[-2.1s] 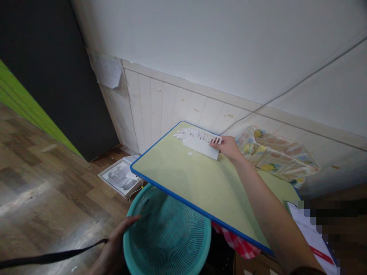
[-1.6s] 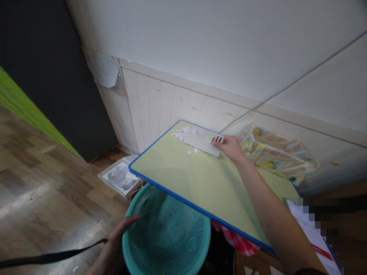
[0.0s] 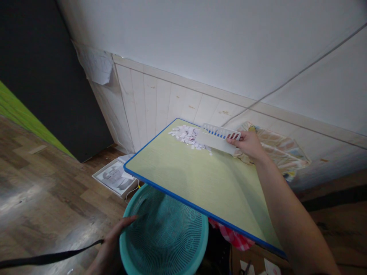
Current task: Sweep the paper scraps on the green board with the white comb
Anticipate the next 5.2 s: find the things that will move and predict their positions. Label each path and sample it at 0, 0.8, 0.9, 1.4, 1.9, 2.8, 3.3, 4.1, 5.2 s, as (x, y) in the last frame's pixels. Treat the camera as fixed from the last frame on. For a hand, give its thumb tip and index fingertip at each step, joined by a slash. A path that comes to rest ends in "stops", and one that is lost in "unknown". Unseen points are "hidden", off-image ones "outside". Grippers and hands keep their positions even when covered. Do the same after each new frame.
white slotted comb: hidden (201, 145) (201, 145) (190, 138) (193, 139) (197, 142) (218, 149) (211, 149) (190, 150)
left hand: (141, 217)/(144, 207) (142, 217)/(145, 208) (142, 217)/(145, 207) (142, 217)/(146, 207) (142, 216)/(146, 207) (140, 217)/(144, 210) (141, 218)/(145, 209) (141, 217)/(144, 206) (138, 215)/(136, 214)

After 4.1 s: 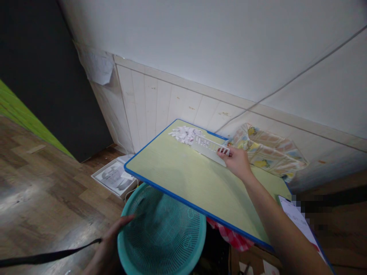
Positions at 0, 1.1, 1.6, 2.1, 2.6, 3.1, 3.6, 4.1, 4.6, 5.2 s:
white slotted comb: (211, 150) (190, 150) (209, 167) (221, 195) (225, 206) (218, 205) (216, 208) (218, 209) (217, 201) (208, 198)
left hand: (140, 217)/(143, 206) (137, 215)/(136, 214) (140, 215)/(143, 216) (143, 215)/(146, 214) (142, 216)/(144, 215) (143, 215)/(145, 212) (143, 215)/(144, 216) stops
right hand: (219, 153)/(221, 157) (199, 153)/(196, 152) (220, 172)/(216, 170) (236, 201)/(227, 197) (242, 214)/(232, 211) (234, 211)/(225, 209) (234, 212)/(224, 210) (234, 210)/(225, 208) (229, 205)/(222, 203) (222, 204)/(214, 203)

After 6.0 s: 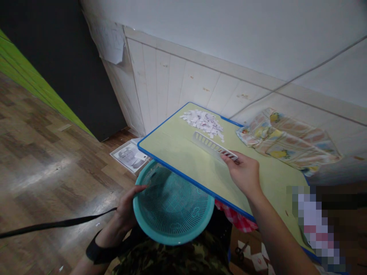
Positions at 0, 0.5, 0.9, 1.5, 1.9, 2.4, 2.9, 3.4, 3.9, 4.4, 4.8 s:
white slotted comb: (213, 147) (203, 157) (212, 172) (212, 166) (196, 155) (203, 170) (208, 145) (216, 130) (219, 133) (223, 133) (216, 131)
right hand: (223, 156)/(221, 153) (217, 163)/(212, 161) (225, 177)/(219, 176) (223, 172)/(219, 170) (208, 160)/(203, 158) (217, 174)/(209, 172) (217, 152)/(215, 149) (226, 137)/(225, 137) (228, 138)/(227, 139) (233, 138)/(232, 138) (226, 136)/(225, 139)

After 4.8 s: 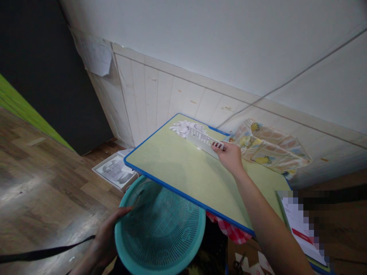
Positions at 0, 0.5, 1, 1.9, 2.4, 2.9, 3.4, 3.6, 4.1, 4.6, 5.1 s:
white slotted comb: (205, 142) (198, 142) (200, 142) (207, 147) (221, 153) (191, 138) (192, 158) (199, 161) (206, 178) (205, 183) (200, 174)
right hand: (214, 147)/(214, 150) (208, 145)/(209, 149) (207, 146)/(207, 149) (216, 153)/(215, 155) (232, 159)/(230, 159) (200, 144)/(199, 147) (202, 162)/(199, 159) (211, 170)/(208, 167) (220, 184)/(215, 181) (219, 189)/(213, 188) (212, 178)/(207, 176)

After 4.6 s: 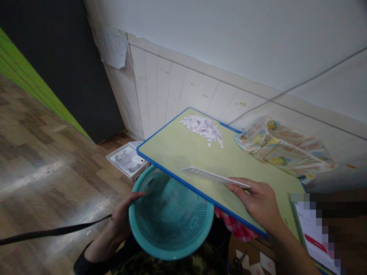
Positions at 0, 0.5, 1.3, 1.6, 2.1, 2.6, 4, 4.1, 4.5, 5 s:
white slotted comb: (216, 178) (210, 169) (221, 186) (213, 172) (215, 187) (213, 160) (208, 128) (209, 129) (217, 135) (214, 135)
left hand: (147, 194)/(149, 195) (147, 194)/(151, 192) (147, 195)/(150, 195) (147, 194)/(151, 195) (147, 194)/(150, 196) (149, 195)/(150, 195) (149, 197)/(152, 186) stops
right hand: (229, 184)/(224, 183) (223, 174)/(217, 170) (235, 192)/(228, 191) (226, 179)/(220, 176) (230, 193)/(223, 192) (224, 169)/(221, 166) (217, 130)/(217, 132) (219, 131)/(219, 133) (227, 136)/(227, 138) (223, 137)/(223, 137)

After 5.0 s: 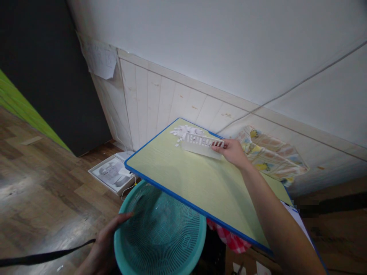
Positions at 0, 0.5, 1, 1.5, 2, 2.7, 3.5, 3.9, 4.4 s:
white slotted comb: (203, 145) (206, 144) (204, 148) (204, 154) (211, 165) (203, 163) (199, 167) (212, 177) (213, 206)
teal plastic basket: (160, 229) (160, 229) (161, 230) (161, 230) (162, 232) (162, 233) (163, 234) stops
left hand: (138, 216)/(141, 205) (138, 216)/(142, 203) (138, 215)/(142, 207) (139, 216)/(141, 213) (138, 216)/(140, 214) (137, 215)/(140, 215) (139, 216)/(139, 216) (142, 218)/(143, 220) (140, 217)/(144, 218)
right hand: (212, 147)/(212, 147) (215, 148)/(214, 148) (213, 152)/(213, 151) (216, 158)/(214, 157) (221, 170)/(220, 169) (213, 168)/(211, 166) (211, 173)/(209, 170) (224, 185)/(220, 182) (226, 213)/(217, 211)

